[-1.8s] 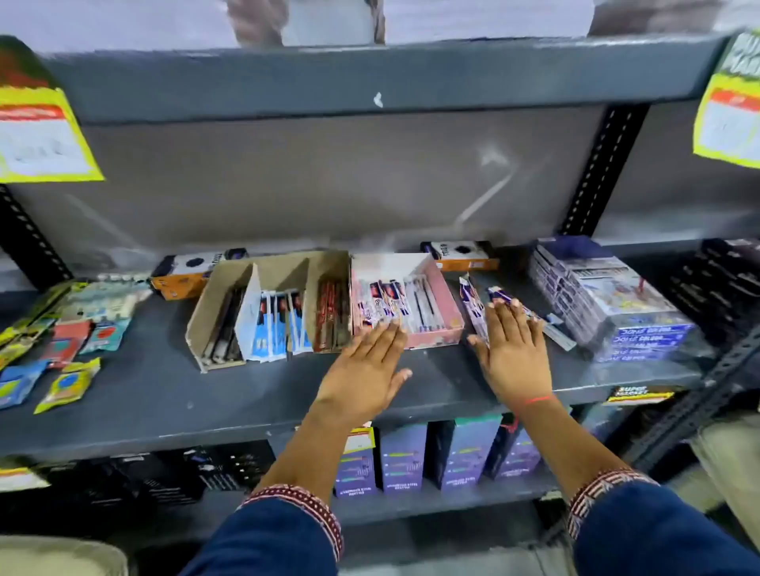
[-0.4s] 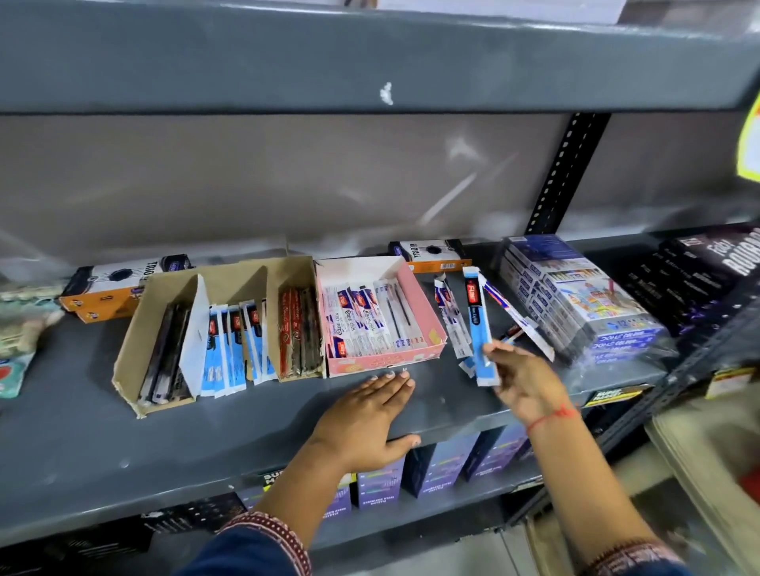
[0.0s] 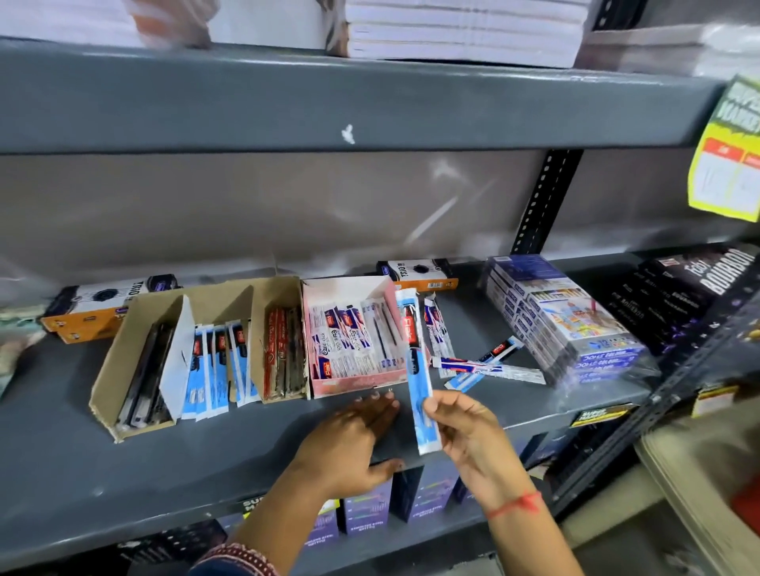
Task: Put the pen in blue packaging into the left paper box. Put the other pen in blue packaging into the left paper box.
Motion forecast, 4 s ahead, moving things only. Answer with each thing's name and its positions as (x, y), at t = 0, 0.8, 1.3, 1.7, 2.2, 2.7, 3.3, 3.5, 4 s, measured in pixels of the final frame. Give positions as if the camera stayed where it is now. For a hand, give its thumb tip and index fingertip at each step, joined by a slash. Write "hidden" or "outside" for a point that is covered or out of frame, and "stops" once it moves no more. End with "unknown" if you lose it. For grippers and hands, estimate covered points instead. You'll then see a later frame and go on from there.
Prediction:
pen in blue packaging: (418, 371) (328, 386) (216, 371) (202, 355) (202, 370) (219, 367) stops
pen in blue packaging: (484, 365) (484, 365) (484, 365) (484, 365) (484, 365) (484, 365) (484, 365) (486, 365) (467, 348)
left hand: (408, 452)/(400, 388) (369, 462)/(366, 433) (200, 493)/(219, 416) (210, 466)/(205, 447) (208, 473)/(204, 448) (250, 453)/(230, 429) (376, 446)/(363, 391) (380, 460)/(368, 391) (377, 448)/(366, 390)
right hand: (422, 411)/(420, 404) (332, 422)/(332, 418) (234, 396)/(211, 387) (212, 362)/(208, 357) (221, 368)/(216, 364) (271, 387)/(262, 380) (484, 381)/(500, 372) (464, 369)/(494, 357) (469, 367)/(482, 351)

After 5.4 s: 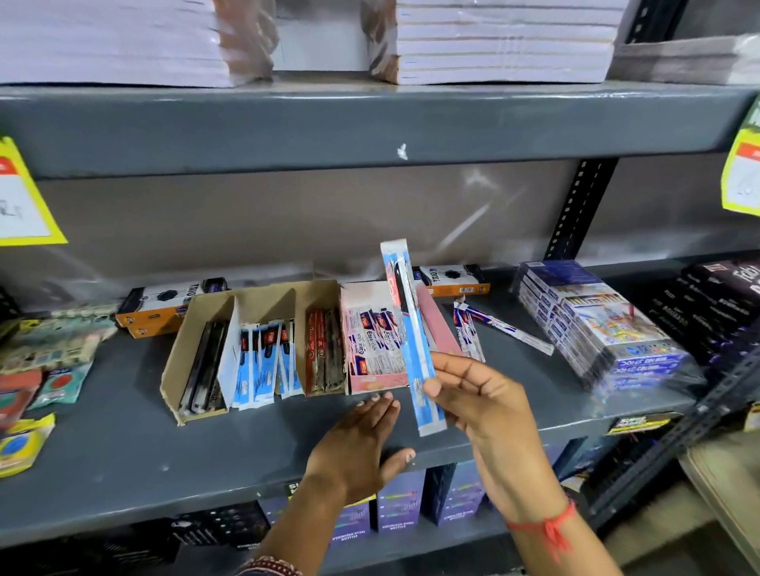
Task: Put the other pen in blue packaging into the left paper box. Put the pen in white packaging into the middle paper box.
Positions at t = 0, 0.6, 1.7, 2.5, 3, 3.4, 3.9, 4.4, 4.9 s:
pen in blue packaging: (412, 337) (406, 330) (258, 356) (255, 366) (264, 362) stops
pen in white packaging: (467, 333) (467, 333) (467, 333) (467, 333) (467, 333) (467, 333) (467, 333) (474, 318) (410, 390)
left hand: (413, 443)/(400, 392) (415, 443)/(400, 395) (282, 457)/(272, 436) (282, 455)/(273, 426) (393, 453)/(379, 407) (436, 446)/(429, 394) (437, 443)/(423, 387) (438, 443)/(423, 388) (425, 434)/(420, 391)
right hand: (420, 388)/(417, 365) (411, 386)/(410, 364) (269, 349)/(258, 353) (264, 348)/(268, 347) (437, 336)/(431, 334) (487, 343)/(475, 335) (471, 348)/(478, 347) (470, 342)/(486, 338) (417, 441)/(417, 431)

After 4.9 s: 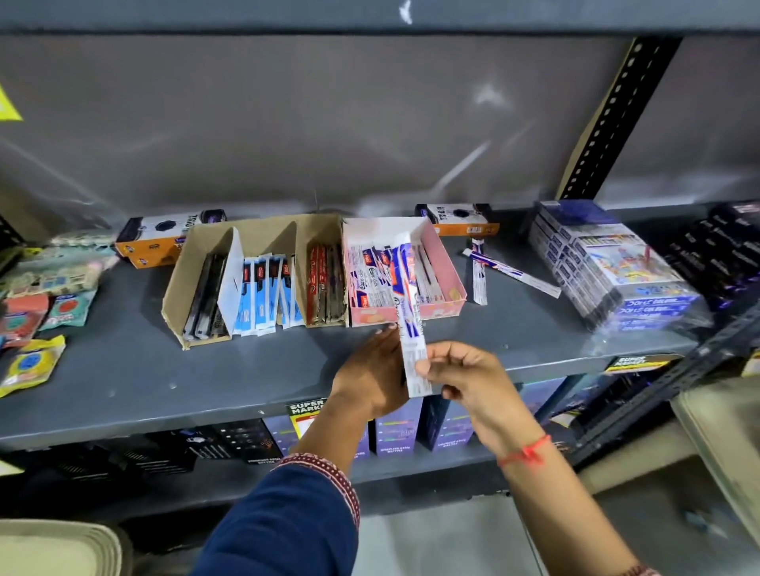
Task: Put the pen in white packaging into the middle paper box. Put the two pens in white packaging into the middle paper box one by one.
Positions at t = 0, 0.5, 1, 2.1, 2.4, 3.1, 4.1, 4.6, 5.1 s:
pen in white packaging: (410, 318) (406, 313) (421, 266) (391, 271) (391, 271) (391, 271) (391, 271) hidden hidden
pen in white packaging: (512, 272) (512, 272) (512, 272) (502, 267) (505, 277) (489, 230) (408, 232) (388, 272) (390, 271)
left hand: (423, 365)/(421, 325) (425, 366)/(423, 320) (436, 366)/(412, 324) (433, 365)/(413, 318) (437, 365)/(414, 318) (430, 363)/(415, 317) (435, 364)/(416, 318) (423, 350)/(405, 353) (431, 366)/(411, 321)
right hand: (414, 368)/(414, 357) (407, 363)/(405, 354) (430, 301)/(428, 276) (518, 281)/(519, 280) (525, 287)/(521, 283) (489, 258)/(490, 244) (413, 264)/(417, 248) (401, 284)/(394, 276) (469, 245)/(469, 247)

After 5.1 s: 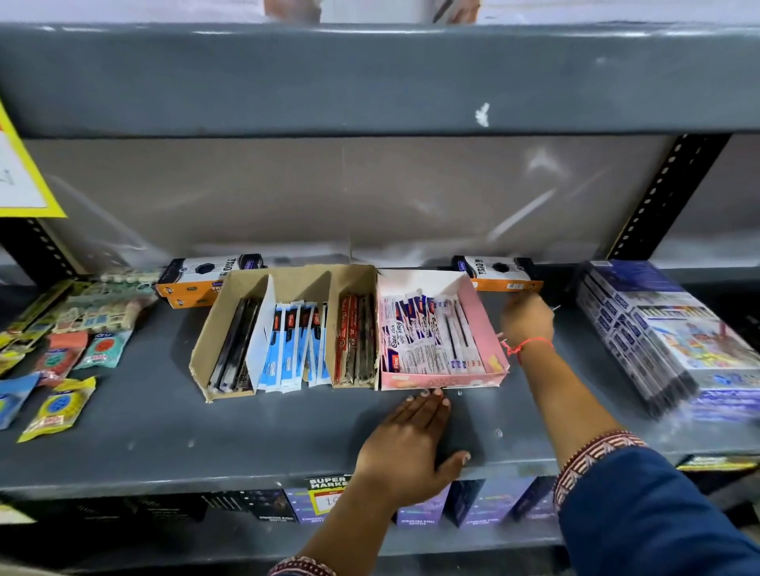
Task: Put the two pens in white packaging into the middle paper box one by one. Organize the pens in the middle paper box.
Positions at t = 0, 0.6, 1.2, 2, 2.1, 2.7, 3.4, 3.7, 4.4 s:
pen in white packaging: (530, 329) (532, 321) (521, 313) (461, 320) (455, 321) (422, 330) (408, 318) (407, 315) (434, 305)
left hand: (470, 453)/(445, 390) (469, 448)/(446, 391) (467, 444)/(448, 385) (468, 453)/(451, 385) (477, 449)/(450, 387) (461, 431)/(438, 430) (465, 442)/(443, 402) (462, 450)/(442, 412) (463, 431)/(444, 428)
right hand: (512, 308)/(511, 308) (525, 331)/(548, 322) (499, 332)/(510, 321) (455, 344)/(465, 337) (454, 342)/(464, 332) (425, 350)/(423, 353) (400, 343)/(402, 343) (398, 346)/(402, 350) (475, 265)/(470, 274)

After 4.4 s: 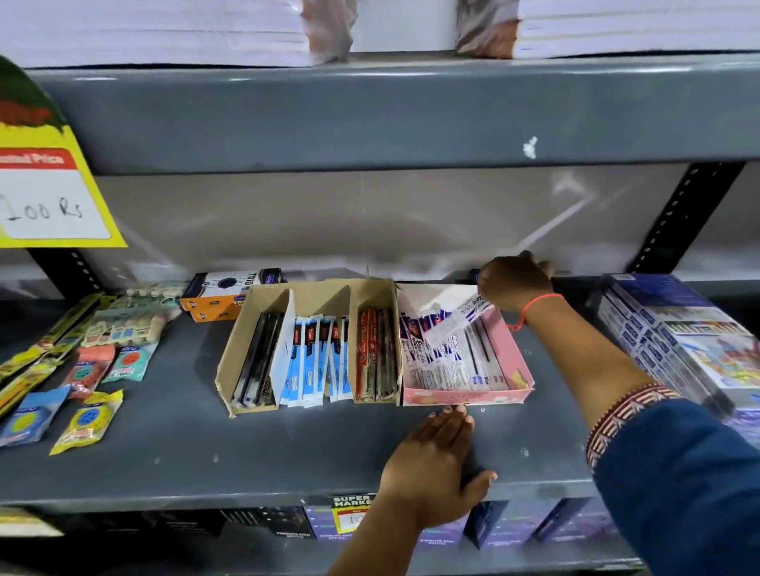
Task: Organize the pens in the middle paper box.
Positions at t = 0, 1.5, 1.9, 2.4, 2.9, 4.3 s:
pen in white packaging: (455, 321) (439, 349) stops
right hand: (494, 280)/(489, 288) (469, 355)/(474, 347) (473, 347)/(470, 347) (471, 357)/(467, 345) (455, 354)/(460, 337) (433, 340)/(430, 338)

